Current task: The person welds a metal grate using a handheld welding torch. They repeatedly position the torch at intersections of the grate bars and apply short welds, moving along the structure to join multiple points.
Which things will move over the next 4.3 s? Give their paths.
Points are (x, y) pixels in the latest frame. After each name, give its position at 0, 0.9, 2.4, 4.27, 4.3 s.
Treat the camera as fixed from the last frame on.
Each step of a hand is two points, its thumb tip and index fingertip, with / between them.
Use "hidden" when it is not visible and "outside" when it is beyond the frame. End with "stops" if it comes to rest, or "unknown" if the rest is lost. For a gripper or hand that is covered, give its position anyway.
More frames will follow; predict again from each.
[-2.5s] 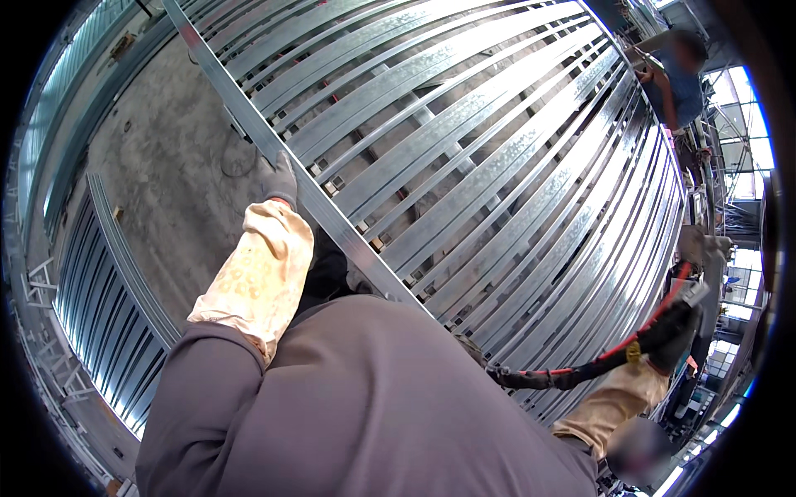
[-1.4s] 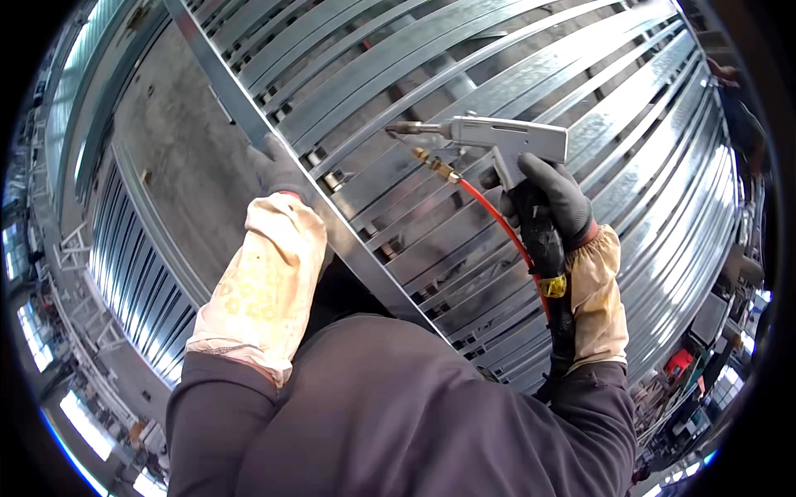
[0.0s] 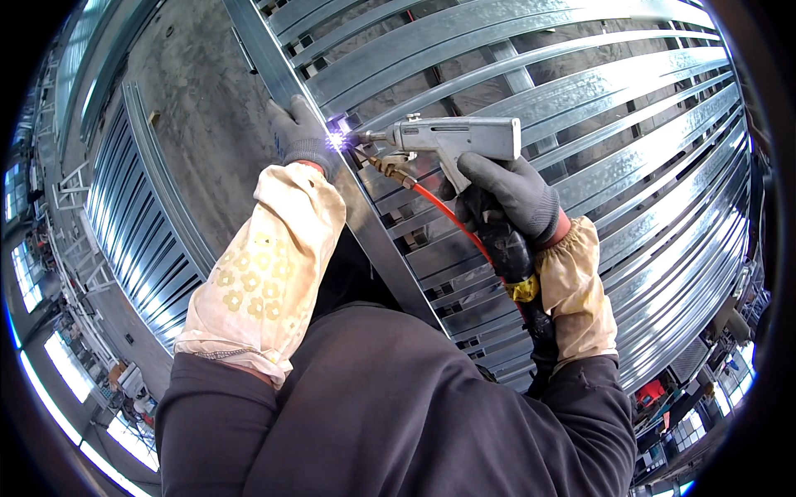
silver handheld welding torch: (455, 142) (456, 146) (690, 273) (658, 386) (669, 396)
left hand: (295, 96)/(278, 98) (295, 95)/(275, 99) (497, 163)/(505, 92) (500, 305)/(526, 285) (493, 302)/(517, 281)
right hand: (465, 154)/(449, 169) (463, 163)/(447, 168) (686, 305)/(666, 275) (656, 412)/(648, 397) (657, 414)/(651, 398)

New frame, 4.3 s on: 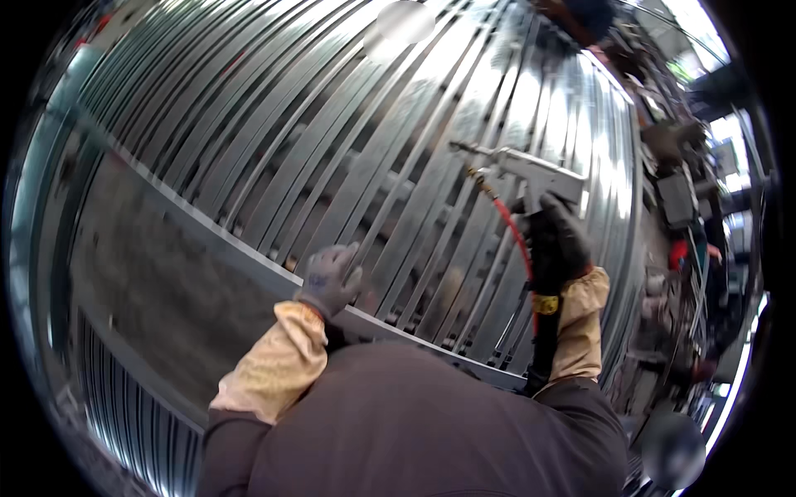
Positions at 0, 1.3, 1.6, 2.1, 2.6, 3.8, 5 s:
silver handheld welding torch: (537, 178) (314, 218) (311, 207) (292, 202) (287, 204) (288, 207) (293, 209)
left hand: (358, 272)/(357, 246) (285, 226)/(269, 169) (280, 227)/(274, 166) (274, 218)/(281, 168) (269, 211)/(286, 174) (274, 222)/(285, 174) (278, 225)/(284, 173)
right hand: (549, 196)/(530, 199) (321, 232)/(317, 238) (315, 219)/(313, 231) (294, 209)/(292, 222) (291, 211)/(290, 221) (292, 215)/(292, 225) (298, 217)/(301, 230)

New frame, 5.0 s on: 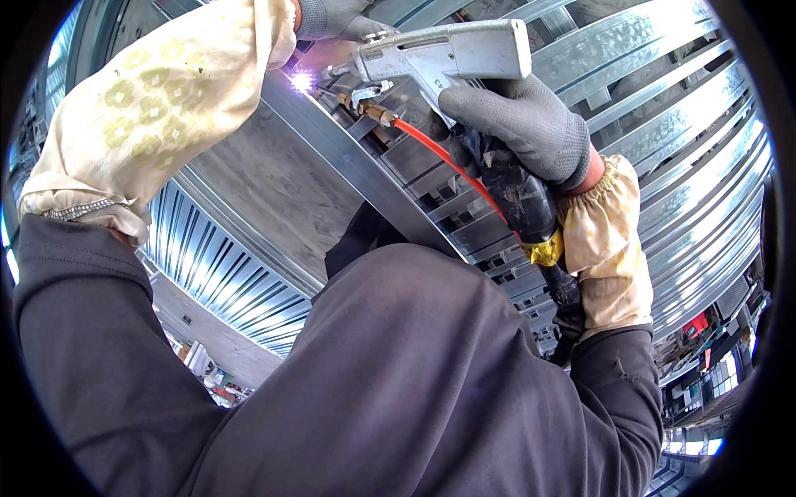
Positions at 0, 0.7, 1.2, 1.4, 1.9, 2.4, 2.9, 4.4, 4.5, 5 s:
silver handheld welding torch: (435, 60) (444, 73) (449, 81) (452, 84) (457, 92) (462, 102) (473, 114) (407, 44) stops
right hand: (444, 96)/(433, 104) (451, 111)/(435, 101) (459, 119)/(446, 122) (462, 122)/(448, 124) (467, 133)/(457, 138) (474, 140)/(457, 133) (487, 160)/(464, 138) (422, 85)/(417, 78) (421, 85)/(416, 79) (420, 94)/(420, 90)

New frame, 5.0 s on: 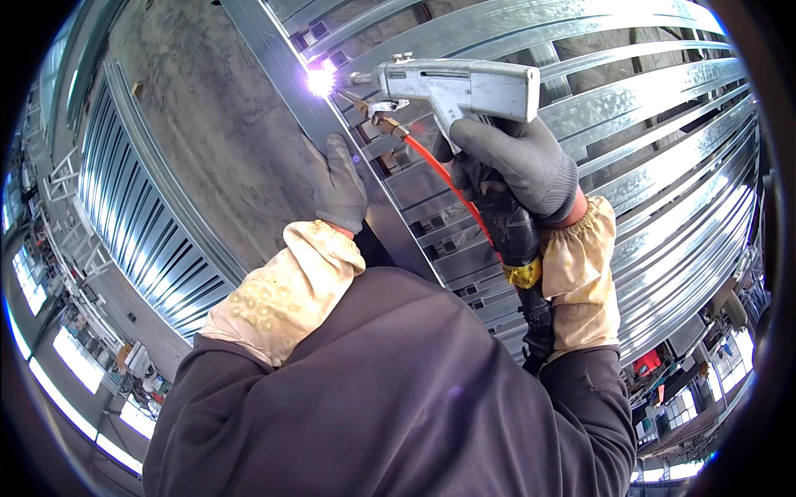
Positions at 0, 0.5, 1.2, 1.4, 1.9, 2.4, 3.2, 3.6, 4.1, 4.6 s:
silver handheld welding torch: (450, 89) (451, 92) (458, 102) (458, 103) (460, 105) (464, 103) (446, 87) stops
left hand: (335, 138)/(312, 125) (334, 139)/(319, 123) (335, 137)/(318, 119) (336, 137)/(314, 120) (337, 135)/(329, 117) (337, 137)/(315, 121) (337, 138)/(318, 123) (339, 137)/(318, 121) (339, 138)/(324, 120) (341, 139)/(326, 121)
right hand: (457, 132)/(447, 128) (458, 132)/(449, 136) (464, 142)/(454, 141) (463, 147)/(455, 145) (465, 149)/(454, 143) (469, 142)/(456, 144) (453, 126)/(445, 136) (453, 130)/(445, 138) stops

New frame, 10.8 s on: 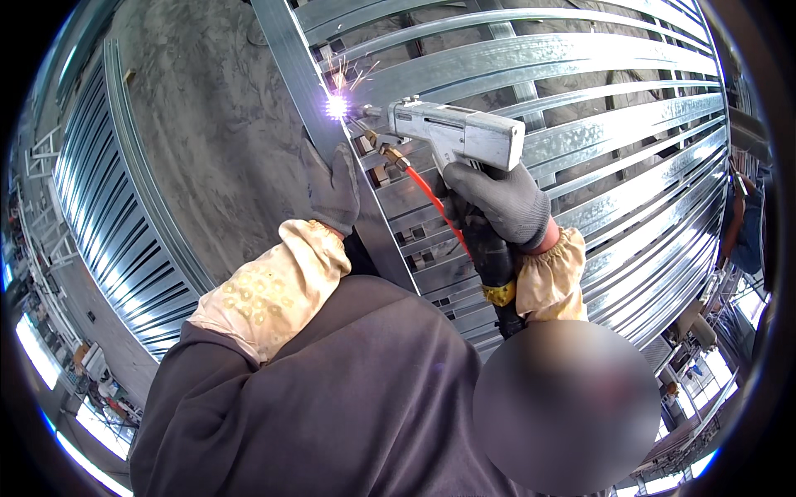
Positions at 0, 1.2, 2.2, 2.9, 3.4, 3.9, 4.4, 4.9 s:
silver handheld welding torch: (450, 133) (456, 148) (477, 162) (444, 115) stops
left hand: (342, 150)/(323, 128) (341, 150)/(322, 129) (340, 148)/(324, 130) (396, 153)/(399, 149) (401, 156)/(399, 157) (402, 153)/(402, 159) (402, 154)/(402, 158) (401, 153)/(403, 151)
right hand: (448, 173)/(440, 171) (452, 189)/(445, 185) (478, 198)/(466, 193) (451, 147)/(440, 148) (443, 147)/(437, 151) (444, 149)/(437, 155) stops

